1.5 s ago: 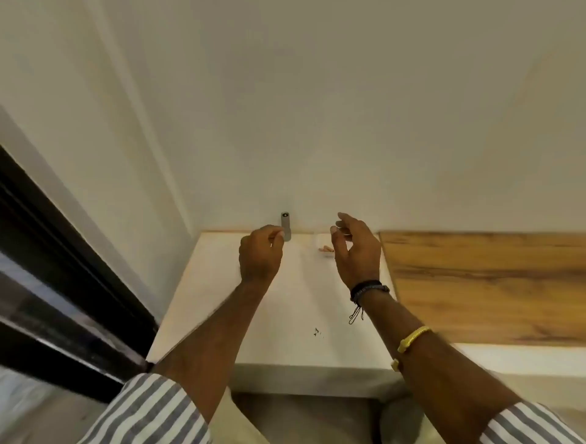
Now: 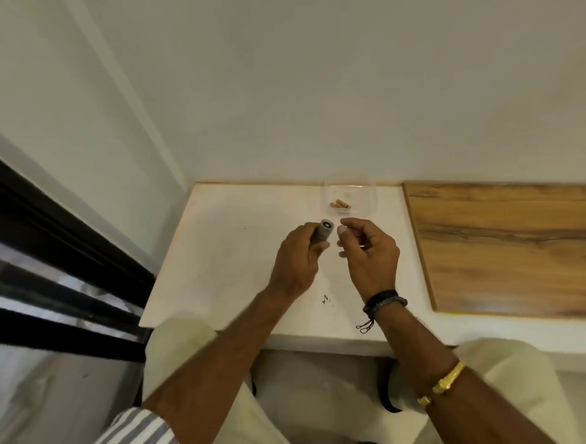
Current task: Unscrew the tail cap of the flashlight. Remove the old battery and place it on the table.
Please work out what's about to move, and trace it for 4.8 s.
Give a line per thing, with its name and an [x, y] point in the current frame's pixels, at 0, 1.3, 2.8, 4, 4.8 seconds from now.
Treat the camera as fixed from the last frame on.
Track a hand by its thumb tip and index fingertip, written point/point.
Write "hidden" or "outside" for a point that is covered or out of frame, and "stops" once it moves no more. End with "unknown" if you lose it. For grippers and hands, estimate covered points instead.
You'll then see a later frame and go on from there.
grey flashlight body: [320, 234] [327, 289] [331, 292] [326, 284] [338, 295]
flashlight tail cap: [327, 225] [342, 288] [348, 294] [379, 279] [376, 286]
left hand: [325, 239]/[324, 231] [331, 290]/[330, 278] [332, 301]/[332, 282] [326, 290]/[328, 277] [326, 286]/[342, 278]
right hand: [344, 228]/[342, 222] [346, 294]/[340, 280] [345, 299]/[341, 282] [375, 281]/[381, 272] [355, 287]/[340, 287]

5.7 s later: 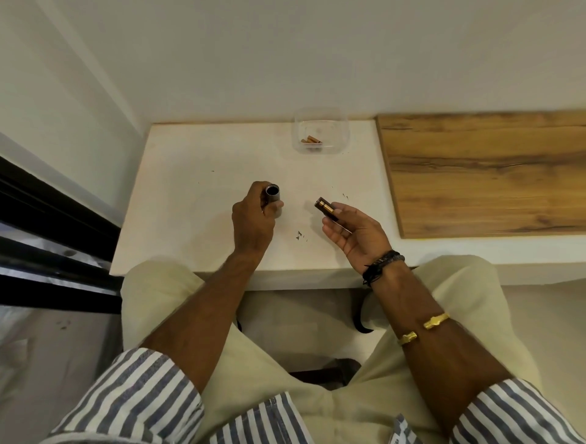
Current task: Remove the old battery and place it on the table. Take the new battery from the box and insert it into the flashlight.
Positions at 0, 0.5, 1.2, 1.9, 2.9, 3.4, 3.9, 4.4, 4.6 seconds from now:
black battery holder: [327, 210] [322, 206] [312, 225] [314, 228] [302, 228] [308, 223] [306, 231] [308, 241] [309, 239]
gold battery: hidden hidden hidden [323, 227] [355, 213] [353, 214] hidden hidden hidden
silver and orange battery: hidden hidden hidden hidden hidden [310, 225] [310, 229] [313, 238] [314, 237]
left hand: [273, 202]/[271, 190] [275, 188]/[267, 173] [306, 224]/[309, 204] [309, 227]/[316, 212] [301, 225]/[304, 213] [304, 218]/[310, 206] [303, 221]/[307, 215] [308, 230]/[309, 225] [309, 228]/[311, 224]
right hand: [334, 214]/[331, 208] [330, 212]/[325, 206] [318, 224]/[313, 222] [322, 229]/[315, 225] [361, 218]/[363, 214] [363, 216]/[366, 210] [316, 233]/[310, 213] [314, 242]/[308, 225] [312, 240]/[306, 224]

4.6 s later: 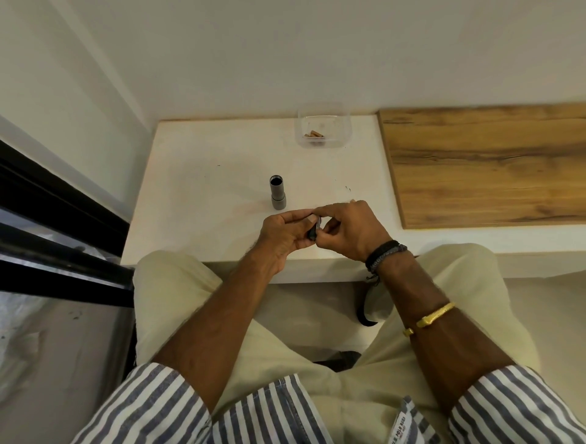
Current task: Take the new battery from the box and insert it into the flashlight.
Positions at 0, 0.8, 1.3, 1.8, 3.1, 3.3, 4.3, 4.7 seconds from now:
black battery holder: [313, 229] [312, 232] [312, 229] [308, 220] [316, 215] [314, 216] [312, 236] [312, 219]
silver and orange battery: [318, 226] [316, 230] [317, 226] [316, 217] hidden hidden [361, 207] [361, 207]
left hand: [313, 218]/[315, 214] [311, 219]/[313, 217] [313, 219]/[314, 218] [305, 213]/[305, 208] [310, 210]/[315, 200] [308, 209]/[315, 202] [313, 223]/[315, 220] [306, 215]/[310, 206]
right hand: [316, 228]/[310, 214] [319, 234]/[316, 220] [315, 230]/[312, 218] [316, 216]/[316, 213] [325, 215]/[320, 206] [321, 221]/[321, 198] [309, 235]/[311, 221] [318, 217]/[320, 206]

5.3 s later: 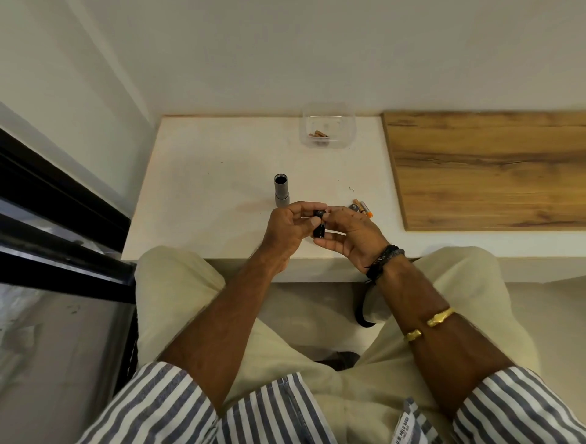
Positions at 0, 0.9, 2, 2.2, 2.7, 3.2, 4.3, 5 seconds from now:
black battery holder: [319, 224] [324, 223] [316, 218] [317, 217] [304, 169] [274, 152] [295, 191] [305, 226]
copper battery: hidden hidden hidden hidden hidden [322, 134] [330, 180] [322, 215]
left hand: [316, 220]/[324, 207] [323, 222]/[329, 208] [311, 215]/[315, 206] [311, 213]/[316, 204] [295, 166]/[302, 154] [263, 147]/[269, 140] [289, 188]/[300, 172] [302, 218]/[310, 205]
right hand: [323, 217]/[319, 214] [332, 224]/[320, 213] [375, 209]/[378, 207] [374, 209]/[376, 209] [359, 177]/[358, 173] [334, 124]/[330, 125] [338, 187]/[336, 171] [325, 212]/[320, 204]

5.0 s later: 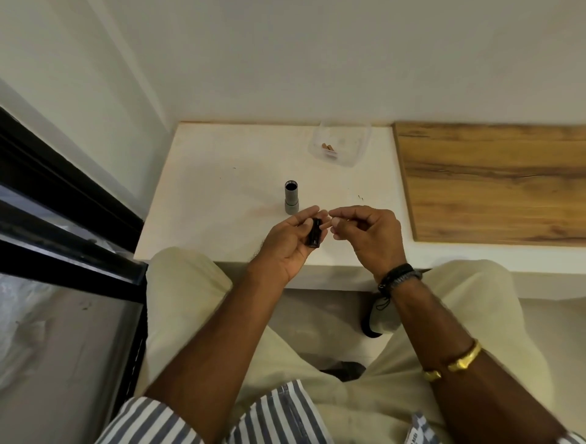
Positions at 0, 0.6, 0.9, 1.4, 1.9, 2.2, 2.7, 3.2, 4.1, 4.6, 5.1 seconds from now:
black battery holder: [314, 233] [317, 229] [312, 222] [306, 183] [279, 174] [284, 176] [295, 181] [322, 207] [327, 213] [323, 205] [277, 179]
copper battery: [331, 222] [321, 234] hidden hidden hidden hidden hidden hidden hidden hidden hidden
copper battery: [331, 148] [331, 148] [331, 148] [331, 148] [331, 148] [331, 148] [334, 138] [330, 201] [330, 209] [301, 194] [275, 180]
left hand: [310, 224]/[319, 212] [314, 219]/[318, 205] [311, 212]/[316, 201] [301, 178]/[305, 171] [270, 170]/[280, 165] [276, 174]/[287, 168] [287, 177]/[296, 165] [318, 202]/[323, 190] [324, 210]/[330, 198] [321, 202]/[326, 199] [269, 175]/[277, 169]
right hand: [334, 219]/[330, 211] [326, 221]/[326, 215] [315, 225]/[313, 208] [330, 193]/[336, 185] [338, 141]/[333, 139] [334, 143]/[344, 142] [334, 145]/[330, 131] [341, 208]/[338, 199] [332, 224]/[335, 210] [326, 211]/[329, 204] [337, 145]/[334, 139]

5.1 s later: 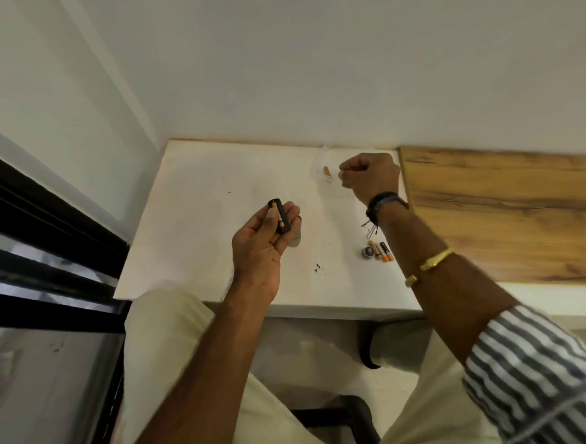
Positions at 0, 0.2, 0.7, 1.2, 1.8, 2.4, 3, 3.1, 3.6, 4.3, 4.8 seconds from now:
black battery holder: [279, 216] [278, 216] [283, 218] [307, 237] [334, 258] [335, 261] [340, 266] [338, 264] [338, 267] [344, 254] [344, 251]
copper battery: [327, 171] [327, 171] [337, 156] [352, 214] [364, 246] [349, 258] [347, 272] hidden hidden hidden hidden
left hand: [271, 212]/[279, 204] [271, 214]/[279, 206] [276, 215]/[283, 202] [306, 232]/[315, 218] [331, 252]/[342, 240] [333, 255]/[340, 243] [337, 260]/[344, 247] [338, 260]/[343, 246] [339, 267]/[335, 245] [302, 234]/[275, 220] [308, 234]/[298, 225]
right hand: [344, 175]/[341, 169] [340, 163]/[333, 161] [335, 162]/[338, 154] [352, 224]/[353, 205] [365, 256]/[364, 234] [358, 258]/[365, 249] [354, 261]/[351, 247] [351, 263]/[345, 248] [334, 276]/[339, 253] [339, 265]/[347, 244] [337, 268]/[343, 242]

